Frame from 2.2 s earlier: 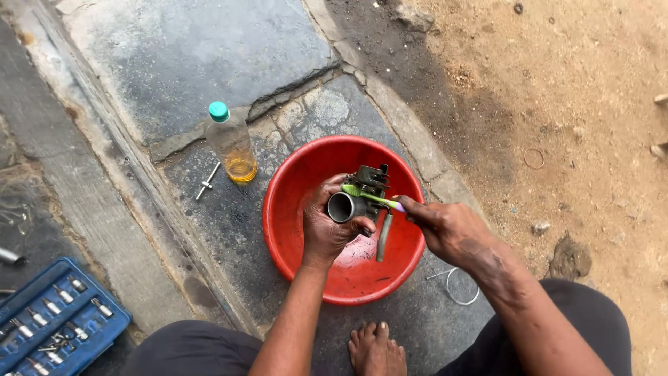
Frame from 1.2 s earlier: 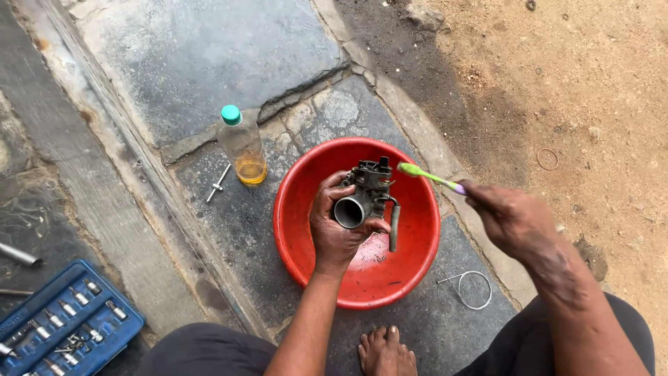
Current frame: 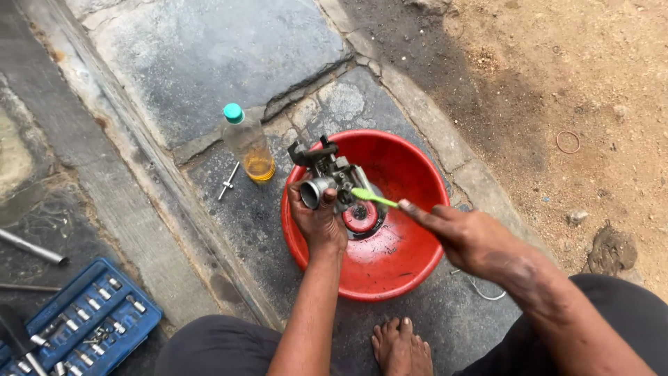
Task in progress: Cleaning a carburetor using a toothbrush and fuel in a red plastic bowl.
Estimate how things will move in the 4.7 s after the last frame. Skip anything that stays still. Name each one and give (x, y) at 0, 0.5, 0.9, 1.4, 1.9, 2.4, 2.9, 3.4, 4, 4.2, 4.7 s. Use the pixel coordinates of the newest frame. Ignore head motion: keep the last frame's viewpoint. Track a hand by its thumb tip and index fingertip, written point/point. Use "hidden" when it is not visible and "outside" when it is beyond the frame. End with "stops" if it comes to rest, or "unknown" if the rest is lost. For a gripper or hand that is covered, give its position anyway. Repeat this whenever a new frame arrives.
metal carburetor: (328, 178) (324, 182) (338, 184) (327, 178) (328, 187) (312, 179) (301, 190) (311, 189) (352, 213) (343, 211) (352, 223)
green toothbrush: (379, 200) (384, 219) (350, 219) (362, 209) (359, 213) (368, 204) (361, 212) (355, 218) (397, 203) (390, 202) (420, 230)
left hand: (333, 195)/(311, 183) (275, 197)/(324, 166) (288, 188)/(337, 173) (279, 176)/(333, 159) (296, 183)/(347, 168) (289, 176)/(327, 155) (280, 192)/(303, 172) (285, 195)/(303, 173) (329, 200)/(344, 180) (319, 197)/(339, 176) (338, 216)/(358, 186)
right hand: (434, 232)/(403, 205) (437, 237)/(409, 221) (423, 231)/(384, 213) (422, 227)/(392, 209) (420, 229)/(387, 209) (420, 229)/(394, 206) (410, 244)/(383, 216) (396, 257)/(376, 225) (454, 232)/(423, 209) (444, 235)/(417, 208) (465, 254)/(447, 232)

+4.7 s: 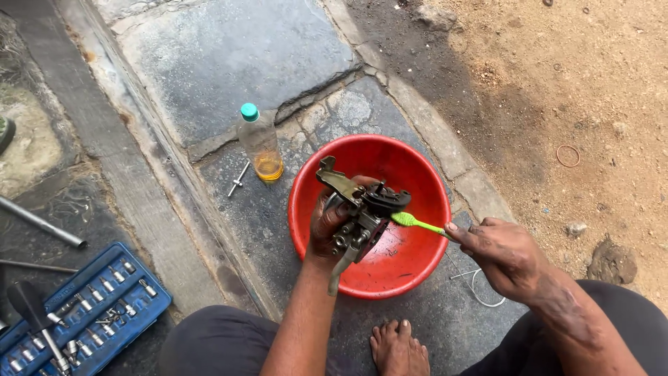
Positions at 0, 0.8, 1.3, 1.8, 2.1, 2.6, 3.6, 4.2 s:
metal carburetor: (360, 215) (367, 196) (369, 200) (383, 211) (374, 202) (374, 206) (374, 214) (370, 208)
green toothbrush: (424, 225) (408, 214) (400, 201) (408, 207) (441, 202) (411, 203) (409, 208) (450, 221)
left hand: (347, 207)/(366, 182) (376, 210)/(354, 194) (367, 197)/(356, 190) (365, 230)/(369, 172) (392, 221)/(366, 169) (396, 215)/(356, 172) (392, 219)/(351, 173) (384, 211)/(350, 172)
right hand: (467, 249)/(449, 226) (444, 253)/(425, 217) (436, 241)/(421, 204) (459, 237)/(430, 207) (486, 241)/(462, 213) (452, 246)/(429, 209) (453, 248)/(431, 213) (490, 258)/(469, 227)

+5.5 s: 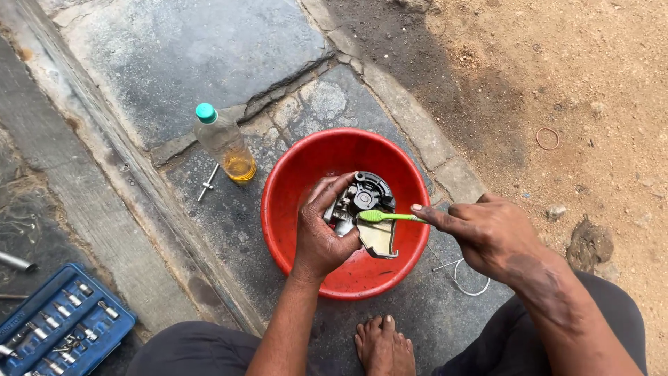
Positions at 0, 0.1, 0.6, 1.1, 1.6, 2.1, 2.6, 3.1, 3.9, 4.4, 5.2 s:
metal carburetor: (364, 209) (359, 208) (366, 214) (368, 218) (367, 218) (338, 196) (332, 190) (320, 186) (332, 196) (317, 200) (329, 207)
green toothbrush: (395, 216) (410, 217) (417, 222) (407, 223) (398, 225) (409, 213) (372, 200) (375, 206) (374, 225) (363, 232) (372, 244)
left hand: (364, 220)/(353, 173) (363, 221)/(353, 174) (370, 226)/(363, 177) (371, 230)/(366, 182) (371, 230)/(362, 182) (329, 199)/(327, 176) (324, 196)/(316, 172) (305, 192)/(299, 179) (316, 192)/(326, 168) (300, 204)/(318, 168) (271, 191)/(319, 176)
right hand: (452, 224)/(418, 210) (458, 227)/(428, 214) (462, 229)/(445, 219) (453, 226)/(436, 217) (447, 231)/(425, 221) (442, 231)/(429, 217) (407, 230)/(397, 212) (411, 232)/(400, 212) (412, 235)/(399, 221) (402, 247)/(388, 229) (408, 258)/(396, 240)

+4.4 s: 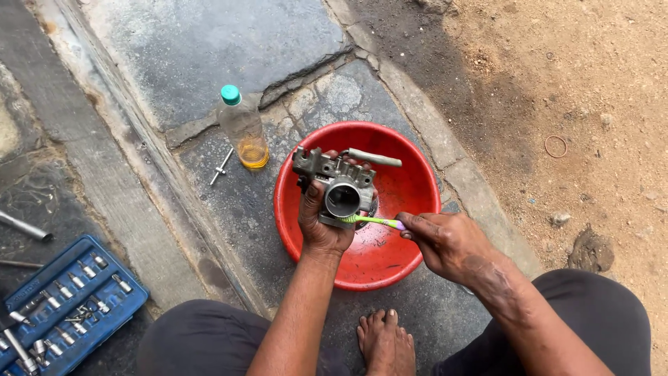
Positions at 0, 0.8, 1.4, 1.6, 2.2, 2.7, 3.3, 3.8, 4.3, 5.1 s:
metal carburetor: (336, 185) (346, 193) (358, 196) (356, 193) (362, 183) (369, 190) (346, 179) (334, 188) (320, 186) (326, 189)
green toothbrush: (376, 220) (384, 233) (386, 236) (382, 230) (404, 211) (408, 204) (382, 203) (360, 181) (354, 207) (359, 213)
left hand: (320, 187)/(337, 154) (291, 174)/(338, 163) (315, 178)/(345, 169) (306, 176)/(341, 166) (318, 178)/(346, 157) (321, 172)/(357, 162) (318, 202)/(325, 163) (284, 209)/(302, 144) (280, 215)/(292, 135) (288, 214)/(300, 136)
right hand: (413, 236)/(401, 219) (419, 247)/(408, 230) (419, 250)/(409, 234) (416, 249)/(407, 233) (439, 231)/(426, 213) (439, 221)/(429, 210) (418, 253)/(403, 211) (417, 218)/(386, 183) (395, 267)/(377, 227) (398, 260)/(378, 227)

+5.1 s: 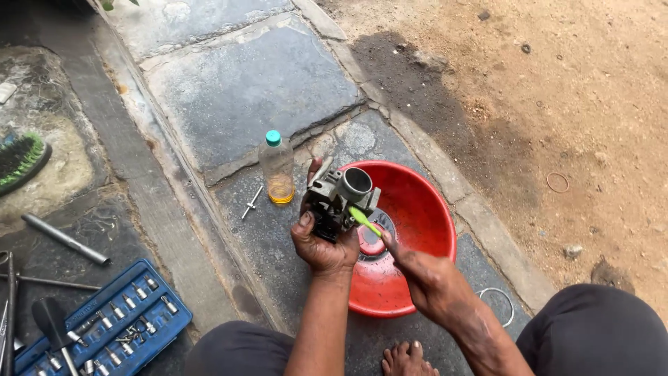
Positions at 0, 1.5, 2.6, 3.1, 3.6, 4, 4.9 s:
metal carburetor: (339, 198) (350, 193) (387, 198) (389, 199) (375, 198) (383, 205) (338, 192)
green toothbrush: (367, 222) (395, 199) (411, 226) (411, 227) (400, 225) (422, 208) (372, 213)
left hand: (311, 219)/(315, 159) (305, 189)/(342, 173) (385, 191)/(379, 183) (388, 194)/(377, 186) (366, 188)/(369, 185) (380, 197)/(380, 192) (336, 186)/(332, 179)
right hand: (406, 263)/(386, 232) (442, 214)/(406, 208) (436, 220)/(428, 211) (432, 222)/(425, 215) (427, 220)/(417, 210) (439, 209)/(434, 202) (393, 219)/(373, 209)

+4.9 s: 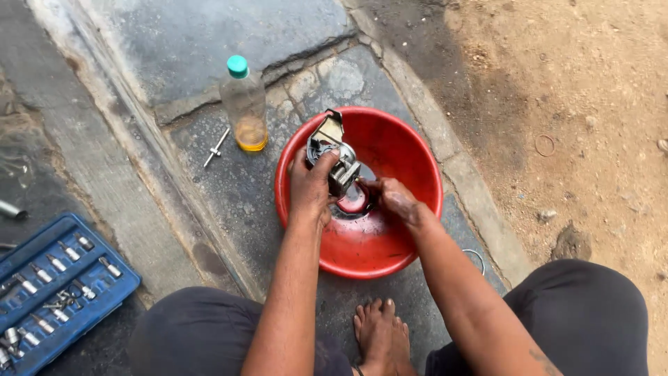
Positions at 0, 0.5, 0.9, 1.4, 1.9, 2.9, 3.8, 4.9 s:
metal carburetor: (333, 157) (331, 155) (364, 157) (374, 159) (374, 160) (364, 172) (353, 155) (334, 154)
green toothbrush: (360, 182) (378, 177) (409, 177) (400, 180) (390, 174) (396, 181) (392, 170) (419, 146)
left hand: (333, 150)/(327, 140) (330, 148)/(324, 140) (357, 150)/(358, 136) (372, 158)/(368, 142) (367, 154)/(367, 143) (346, 162)/(361, 152) (341, 167)/(336, 138) (288, 145)/(326, 135)
right hand: (383, 190)/(361, 177) (405, 183)/(387, 176) (438, 174)/(434, 164) (427, 174)/(426, 169) (427, 170)/(424, 165) (433, 176)/(429, 174) (425, 189)/(410, 173) (450, 168)/(441, 153)

